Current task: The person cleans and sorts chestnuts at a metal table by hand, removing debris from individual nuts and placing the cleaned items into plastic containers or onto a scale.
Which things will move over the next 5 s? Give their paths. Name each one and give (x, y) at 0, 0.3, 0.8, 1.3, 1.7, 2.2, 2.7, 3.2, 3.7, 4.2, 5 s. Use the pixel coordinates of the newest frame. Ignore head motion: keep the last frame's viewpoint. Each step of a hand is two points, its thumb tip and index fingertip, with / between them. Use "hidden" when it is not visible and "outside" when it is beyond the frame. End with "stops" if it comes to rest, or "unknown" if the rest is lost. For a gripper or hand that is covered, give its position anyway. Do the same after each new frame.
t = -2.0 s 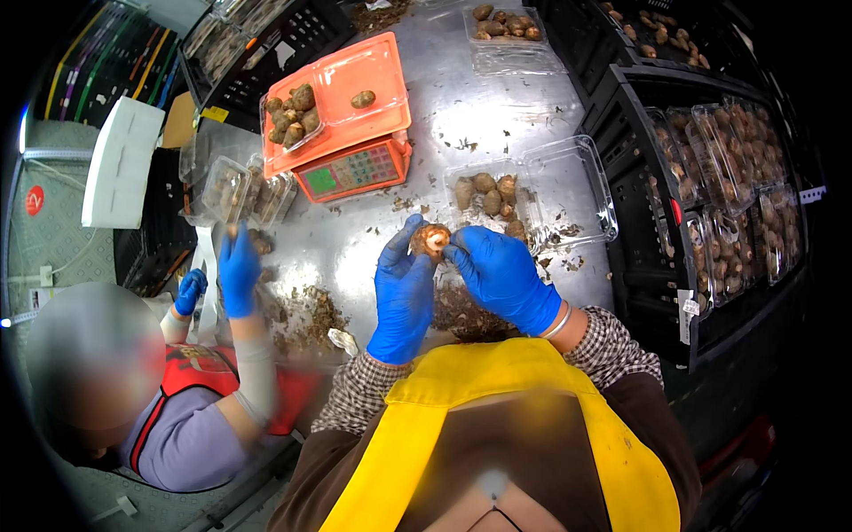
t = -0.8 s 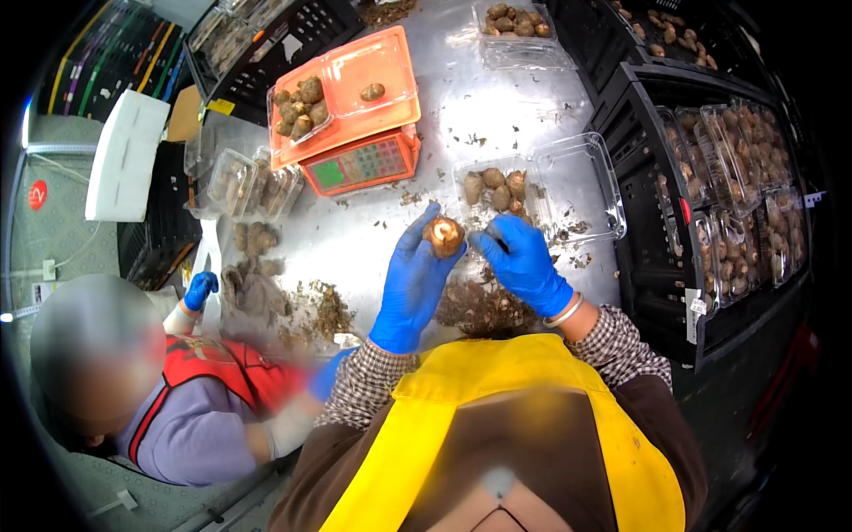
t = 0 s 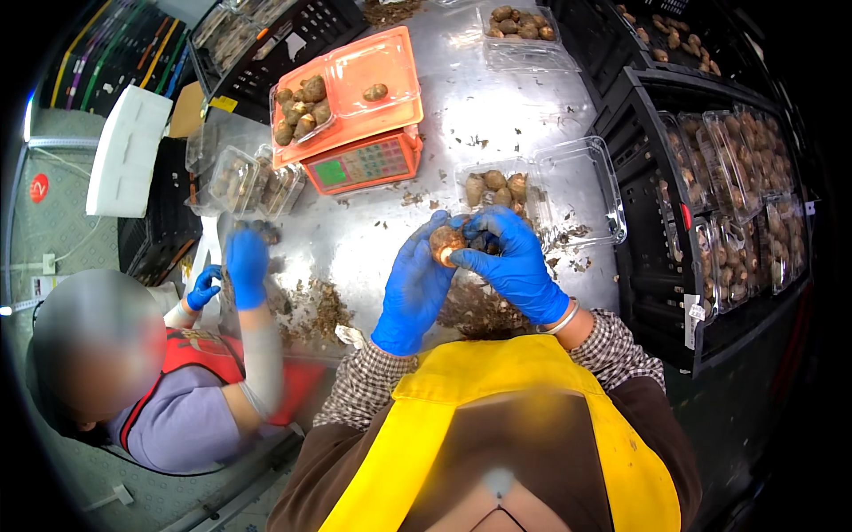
large brown taro with trimmed end: (447, 245) (454, 261) (431, 253) (446, 249) (262, 102) (265, 77) (281, 75) (295, 83) stops
small dark paring knife: (482, 242) (486, 239) (492, 235) (486, 213) (492, 264) (489, 274) hidden hidden hidden hidden hidden
left hand: (423, 241)/(443, 213) (426, 249)/(447, 228) (398, 231)/(450, 227) (421, 224)/(455, 234) (274, 102)/(261, 88) (278, 75)/(269, 64) (291, 76)/(284, 65) (248, 73)/(235, 75) (290, 79)/(280, 64) (319, 96)/(322, 63) (311, 91)/(301, 54)
right hand: (461, 251)/(467, 234) (466, 230)/(476, 232) (481, 241)/(477, 217) (477, 226)/(487, 231) (491, 274)/(492, 268) (493, 285)/(493, 279) (489, 290)/(489, 284) (487, 294)/(486, 287) (486, 298)/(484, 289) (483, 298)/(482, 290) (480, 303)/(481, 295)

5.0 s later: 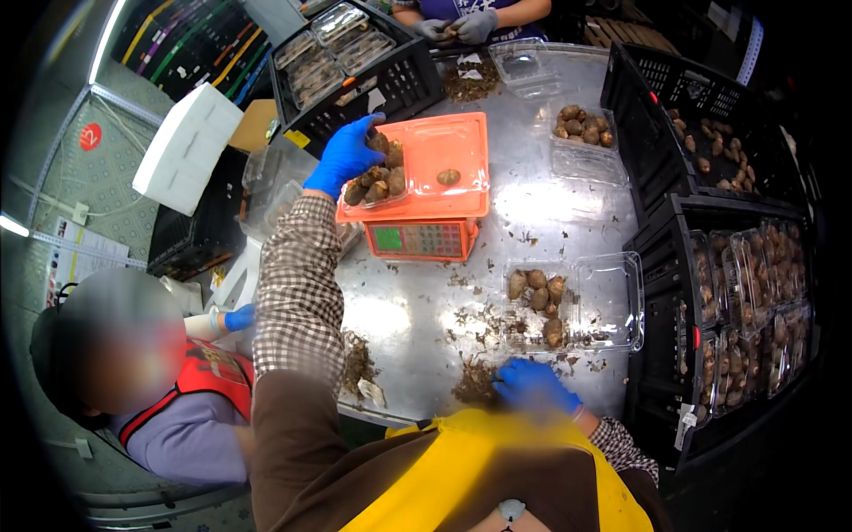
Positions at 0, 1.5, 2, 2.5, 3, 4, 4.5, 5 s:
small brown taro with pale tip: hidden (355, 118) (414, 218) (471, 319) (526, 324) (487, 334) (443, 302) hidden
small dark paring knife: hidden hidden hidden (569, 344) (549, 324) (517, 346) (483, 293) hidden
left hand: (386, 157)/(383, 117) (364, 122)/(363, 92) (445, 136)/(445, 138) (490, 303)/(491, 300) (499, 323)/(515, 333) (486, 345)/(492, 322) (429, 303)/(431, 294) (353, 160)/(355, 172)
right hand: (499, 389)/(501, 381) (494, 393)/(499, 385) (498, 392)/(504, 386) (562, 353)/(567, 347) (532, 337)/(533, 317) (505, 352)/(508, 338) (472, 298)/(479, 297) (432, 178)/(428, 183)

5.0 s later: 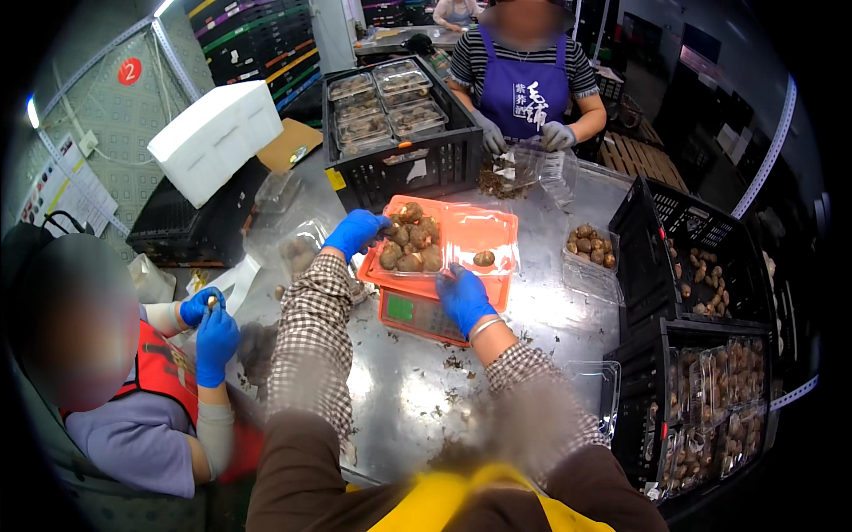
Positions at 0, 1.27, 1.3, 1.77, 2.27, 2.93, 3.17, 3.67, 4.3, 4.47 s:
clear clamshell box of taro: (442, 243) (368, 367) (366, 371) (360, 367) (384, 373) (384, 373) (384, 373) (365, 366) (364, 359) (365, 367)
small oval brown taro: (483, 258) (322, 377) (316, 377) (344, 397) (443, 374) (483, 374) (437, 377) (379, 417) (393, 430) (389, 429)
small dark paring knife: hidden hidden hidden hidden (469, 403) (498, 413) (492, 373) hidden hidden hidden
left hand: (393, 223)/(389, 234) (317, 372)/(322, 378) (309, 372)/(315, 377) (327, 367)/(339, 367) (428, 373)/(434, 370) (476, 378)/(472, 365) (435, 379)/(428, 367) (389, 419)/(382, 412) (397, 440)/(387, 425) (393, 438)/(383, 425)
right hand: (457, 262)/(452, 265) (395, 380)/(394, 347) (393, 385)/(390, 351) (390, 410)/(380, 376) (459, 414)/(469, 382) (496, 420)/(492, 406) (480, 377)/(480, 359) (344, 382)/(330, 359) (326, 350)/(327, 344) (328, 348)/(325, 339)

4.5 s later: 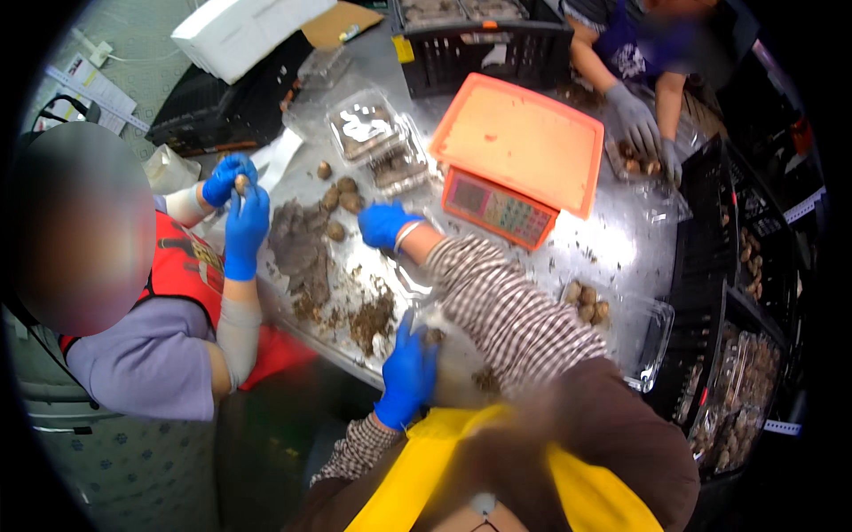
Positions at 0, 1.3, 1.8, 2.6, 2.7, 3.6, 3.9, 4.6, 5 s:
clear clamshell box of taro: (410, 261) (460, 280) stops
small oval brown taro: (434, 336) (539, 345) (510, 326) (521, 345) (521, 343) (525, 343) (530, 350) (540, 354) (543, 352)
small brown taro with pale tip: hidden hidden hidden (493, 363) (492, 361) (497, 365) (501, 368) (506, 374) (511, 371)
small dark paring knife: hidden hidden hidden (537, 337) (540, 338) (544, 344) (548, 347) (556, 354) (560, 356)
left hand: (434, 347)/(425, 330) (534, 357)/(530, 342) (508, 339)/(505, 323) (510, 341)/(527, 338) (509, 336)/(525, 335) (519, 334)/(529, 334) (521, 339)/(528, 334) (530, 341)/(537, 334) (534, 341)/(543, 331)
right hand: (367, 236)/(364, 227) (552, 344)/(557, 344) (513, 372)/(522, 362) (534, 342)/(537, 342) (535, 344)/(538, 343) (542, 348)/(545, 334) (541, 353)/(541, 338) (533, 366)/(546, 341) (538, 363)/(550, 343)

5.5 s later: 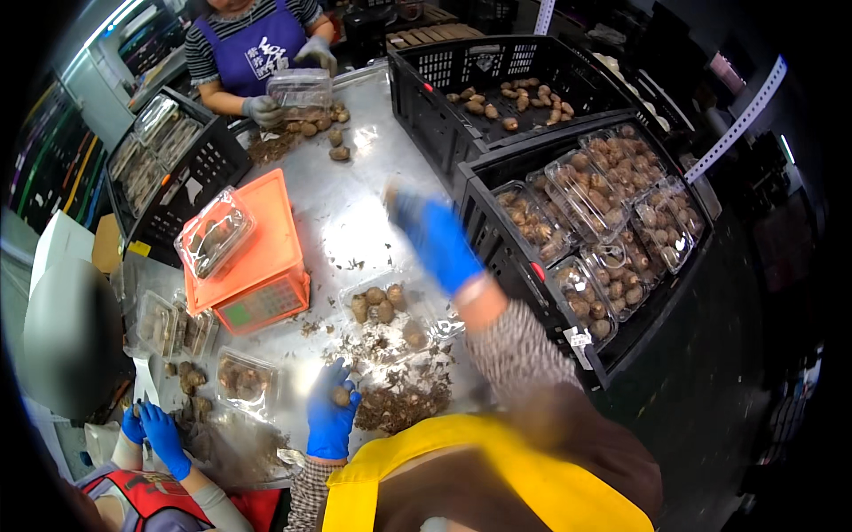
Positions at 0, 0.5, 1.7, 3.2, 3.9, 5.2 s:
small brown taro with pale tip: (342, 396) (329, 403) (359, 396) (358, 390) (356, 392) (370, 394)
round brown taro: (414, 334) (412, 337) (352, 366) (353, 365) (349, 362) (364, 373)
left hand: (327, 371)/(342, 359) (320, 378)/(328, 361) (336, 360)/(362, 364) (334, 357)/(359, 356) (328, 354)/(363, 355) (344, 350)/(373, 361)
right hand: (408, 202)/(394, 197) (395, 315)/(395, 307) (364, 358)/(361, 354) (367, 365)/(362, 350) (371, 369)/(367, 352) (370, 353)/(370, 345)

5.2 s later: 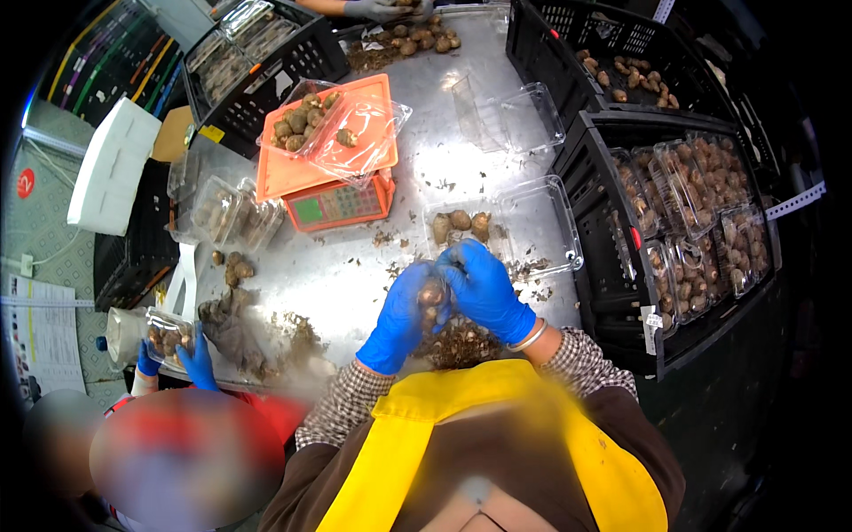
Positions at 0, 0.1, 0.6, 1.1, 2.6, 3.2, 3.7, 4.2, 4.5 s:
left hand: (414, 264)/(441, 283) (412, 263)/(440, 281) (430, 268)/(452, 288) (423, 267)/(438, 282) (414, 259)/(422, 269) (430, 279)/(434, 270) (456, 261)/(465, 276) (479, 279)/(481, 275) (458, 277)/(463, 265)
right hand: (442, 273)/(444, 265) (442, 279)/(441, 268) (437, 283)/(441, 281) (449, 287)/(444, 279) (430, 280)/(425, 272) (432, 288)/(418, 293) (481, 297)/(482, 288) (486, 306)/(497, 276) (476, 301)/(474, 278)

